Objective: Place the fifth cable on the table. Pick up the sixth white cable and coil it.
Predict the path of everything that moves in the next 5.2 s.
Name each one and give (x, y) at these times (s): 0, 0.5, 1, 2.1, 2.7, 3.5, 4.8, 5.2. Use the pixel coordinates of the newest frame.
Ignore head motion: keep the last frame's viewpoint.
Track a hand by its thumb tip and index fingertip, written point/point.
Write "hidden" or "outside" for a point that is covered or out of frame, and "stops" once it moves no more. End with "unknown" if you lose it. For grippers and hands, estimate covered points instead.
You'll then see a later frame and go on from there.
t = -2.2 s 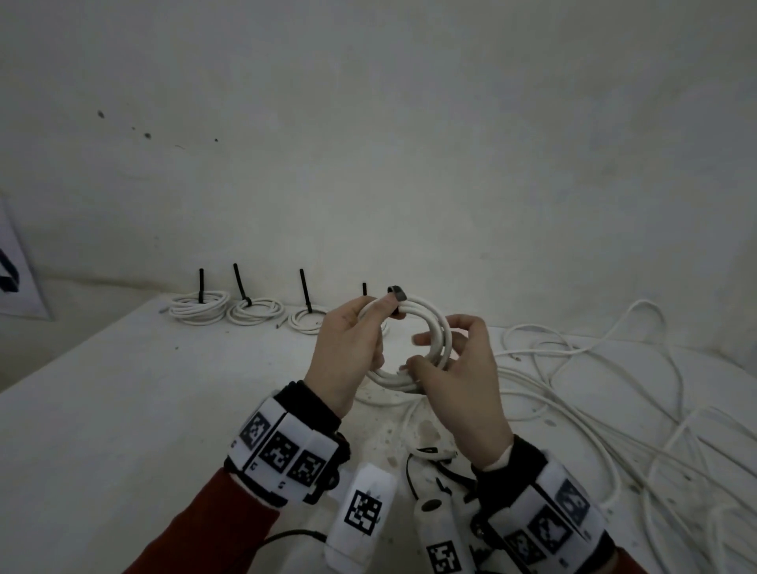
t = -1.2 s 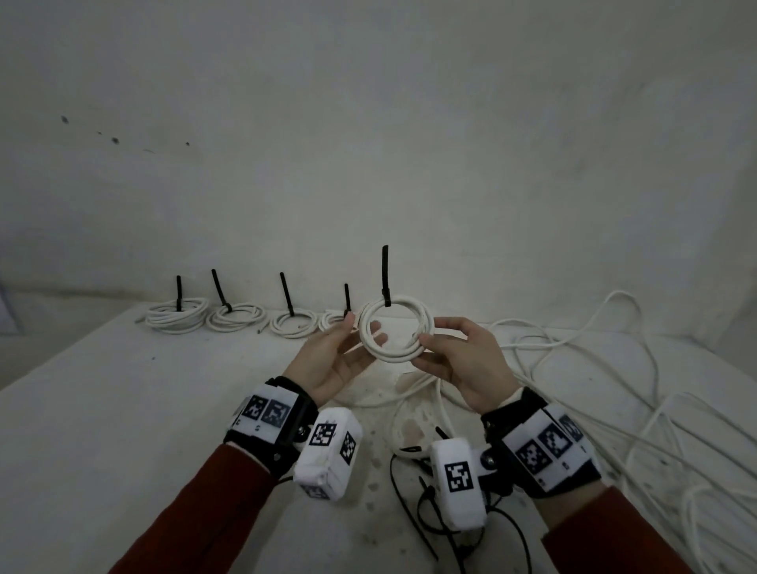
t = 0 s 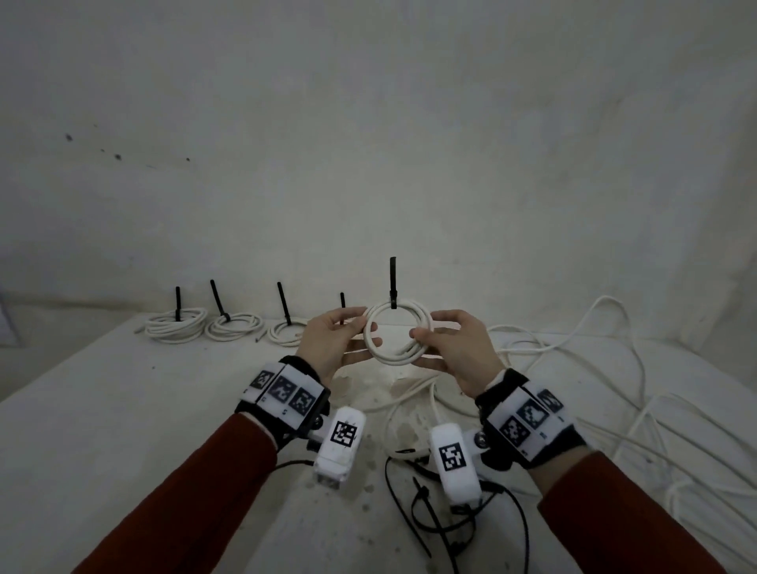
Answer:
coiled white cable with black zip tie: (397, 330) (398, 334) (400, 342) (399, 351) stops
white cable: hidden hidden hidden (426, 219) (398, 230) (373, 171) (450, 215) (516, 211)
left hand: (365, 320)/(372, 316) (400, 347)/(383, 343) (401, 352)/(382, 348) (310, 193)/(315, 215) (337, 275)/(326, 276) (224, 147)/(238, 173) (302, 223)/(327, 207) (333, 315)/(387, 290)
right hand: (413, 331)/(425, 320) (410, 334)/(415, 332) (423, 332)/(423, 331) (526, 267)/(555, 302) (495, 215)/(496, 240) (503, 225)/(505, 257) (521, 214)/(508, 260) (622, 146)/(604, 140)

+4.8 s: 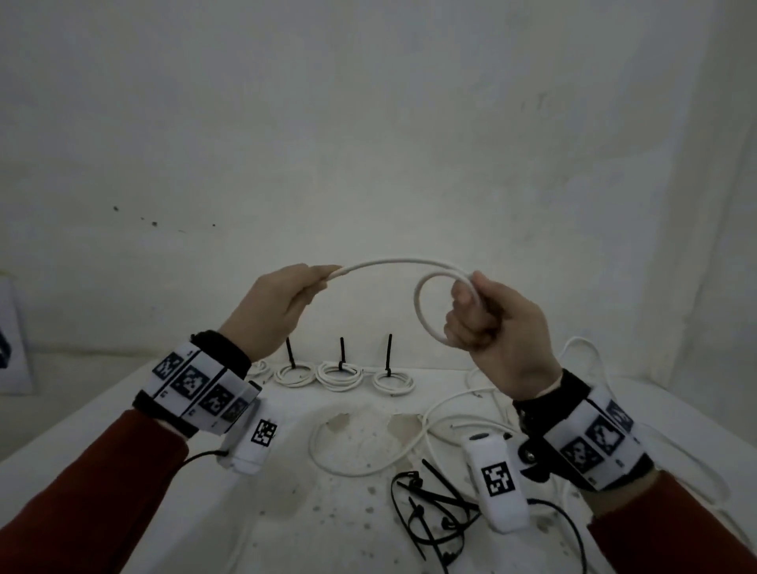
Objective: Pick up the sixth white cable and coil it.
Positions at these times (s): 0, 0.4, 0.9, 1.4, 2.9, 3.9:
white cable: (426, 272) (472, 269) (398, 335) (384, 345) (478, 275) (416, 340)
left hand: (320, 279)/(336, 267) (340, 350)/(382, 329) (369, 347)/(373, 345) (387, 303)/(389, 324) (333, 327)/(340, 326) (350, 300)/(365, 301)
right hand: (473, 272)/(464, 303) (533, 228)/(520, 226) (399, 323)/(396, 346) (409, 290)/(420, 345) (562, 241)/(557, 243) (438, 291)/(442, 360)

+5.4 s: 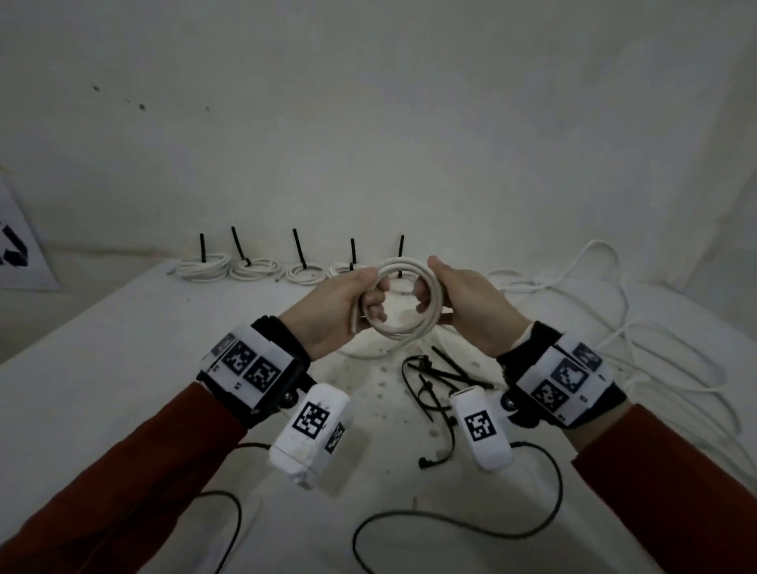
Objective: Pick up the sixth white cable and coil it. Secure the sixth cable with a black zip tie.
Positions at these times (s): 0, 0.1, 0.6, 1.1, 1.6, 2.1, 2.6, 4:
white cable: (400, 298) (387, 318) (364, 311) (372, 285) (403, 287) (416, 289) (412, 292) (411, 295)
black zip tie: (444, 447) (444, 447) (425, 450) (394, 300) (400, 233) (417, 234) (404, 236) (405, 241)
left hand: (374, 267)/(389, 287) (362, 283)/(374, 304) (343, 281)/(353, 303) (349, 254)/(360, 277) (392, 246)/(404, 267) (417, 246)/(419, 273) (399, 236)/(419, 269) (407, 245)/(401, 273)
right hand: (428, 255)/(415, 292) (424, 301)/(416, 320) (424, 459)/(430, 448) (402, 299)/(411, 300) (400, 248)/(408, 243) (427, 231)/(437, 220) (421, 245)/(420, 234) (419, 242)/(446, 225)

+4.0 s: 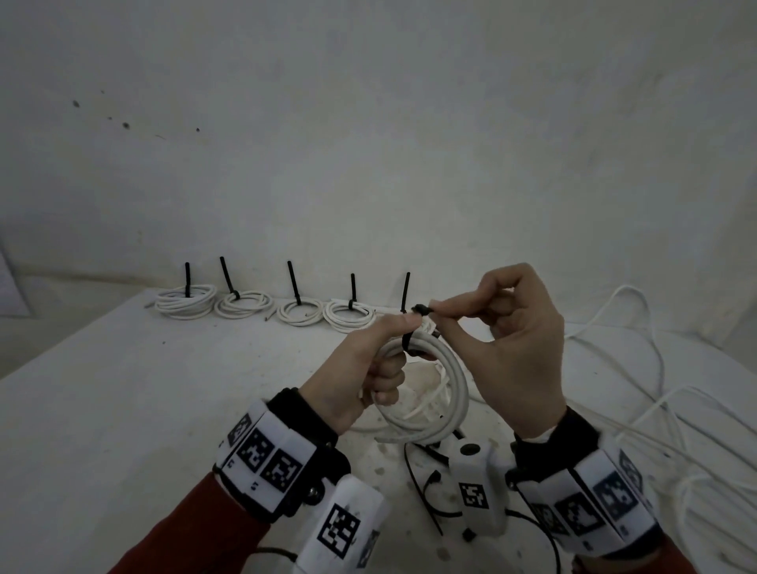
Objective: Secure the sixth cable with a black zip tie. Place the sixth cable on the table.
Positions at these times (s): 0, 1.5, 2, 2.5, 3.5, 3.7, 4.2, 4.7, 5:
white cable: (423, 388) (347, 312) (356, 326) (400, 330) (395, 335) (390, 333) (279, 316) (167, 330) (165, 331)
black zip tie: (418, 320) (369, 312) (372, 304) (397, 280) (384, 305) (369, 309) (265, 287) (155, 303) (157, 303)
left hand: (421, 322)/(411, 356) (359, 285)/(360, 281) (358, 282)/(357, 301) (361, 291)/(390, 303) (370, 332)/(377, 299) (371, 338)/(364, 318) (268, 326)/(254, 316) (157, 338)/(144, 346) (156, 336)/(132, 344)
right hand: (435, 314)/(473, 301) (375, 355)/(382, 371) (391, 336)/(383, 352) (432, 319)/(416, 325) (417, 324)/(408, 330) (408, 346)/(418, 322) (293, 335)/(315, 313) (181, 342)/(182, 349) (186, 336)/(183, 341)

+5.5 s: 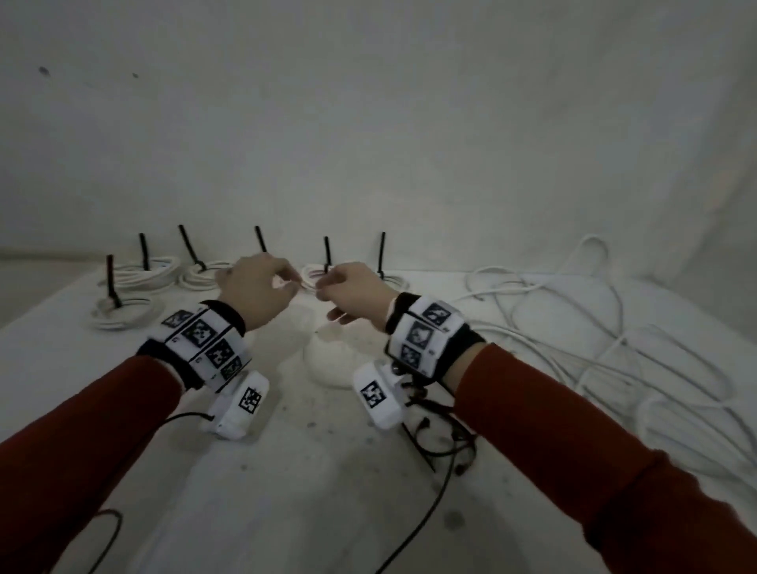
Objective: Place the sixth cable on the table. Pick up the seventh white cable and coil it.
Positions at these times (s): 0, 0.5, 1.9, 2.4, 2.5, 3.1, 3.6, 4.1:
white cable: (436, 341) (474, 316) outside outside outside (599, 214) (580, 225) hidden
left hand: (297, 284)/(299, 284) (421, 359)/(407, 351) (397, 95)/(380, 94) outside/(215, 19) outside/(213, 35) (387, 258)/(370, 267) (360, 231)/(356, 237) (357, 164)/(391, 160)
right hand: (319, 293)/(316, 290) (490, 330)/(487, 337) (415, 71)/(422, 89) (497, 128)/(481, 159) (503, 142)/(488, 177) (630, 64)/(612, 51) (452, 232)/(448, 257) (551, 128)/(527, 192)

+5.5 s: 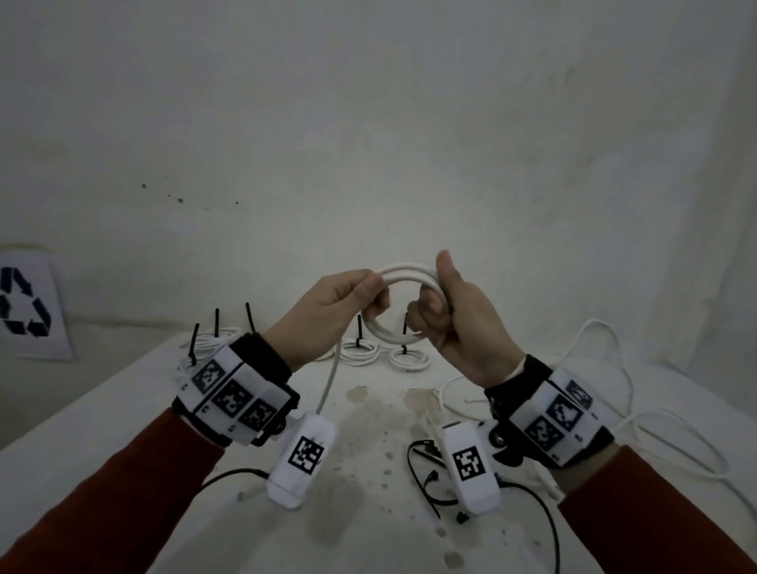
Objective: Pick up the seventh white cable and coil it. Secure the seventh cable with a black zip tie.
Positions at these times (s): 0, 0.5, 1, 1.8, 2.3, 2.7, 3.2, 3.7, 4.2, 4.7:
white cable: (405, 302) (408, 310) (508, 250) (447, 323) (451, 330) (441, 325) (431, 350) (416, 399) (381, 386) (371, 372)
left hand: (379, 271)/(387, 306) (398, 264)/(384, 300) (374, 300)/(382, 312) (408, 314)/(397, 314) (422, 287)/(437, 295) (405, 287)/(438, 310) (407, 309)/(434, 332) (401, 369)/(408, 392) (364, 360)/(370, 381) (348, 347)/(356, 365)
right hand: (445, 249)/(442, 309) (437, 275)/(431, 316) (571, 234)/(564, 258) (437, 323)/(444, 346) (484, 280)/(488, 343) (486, 276)/(485, 335) (472, 293)/(449, 338) (449, 381)/(442, 394) (422, 445)/(432, 451) (422, 480)/(433, 468)

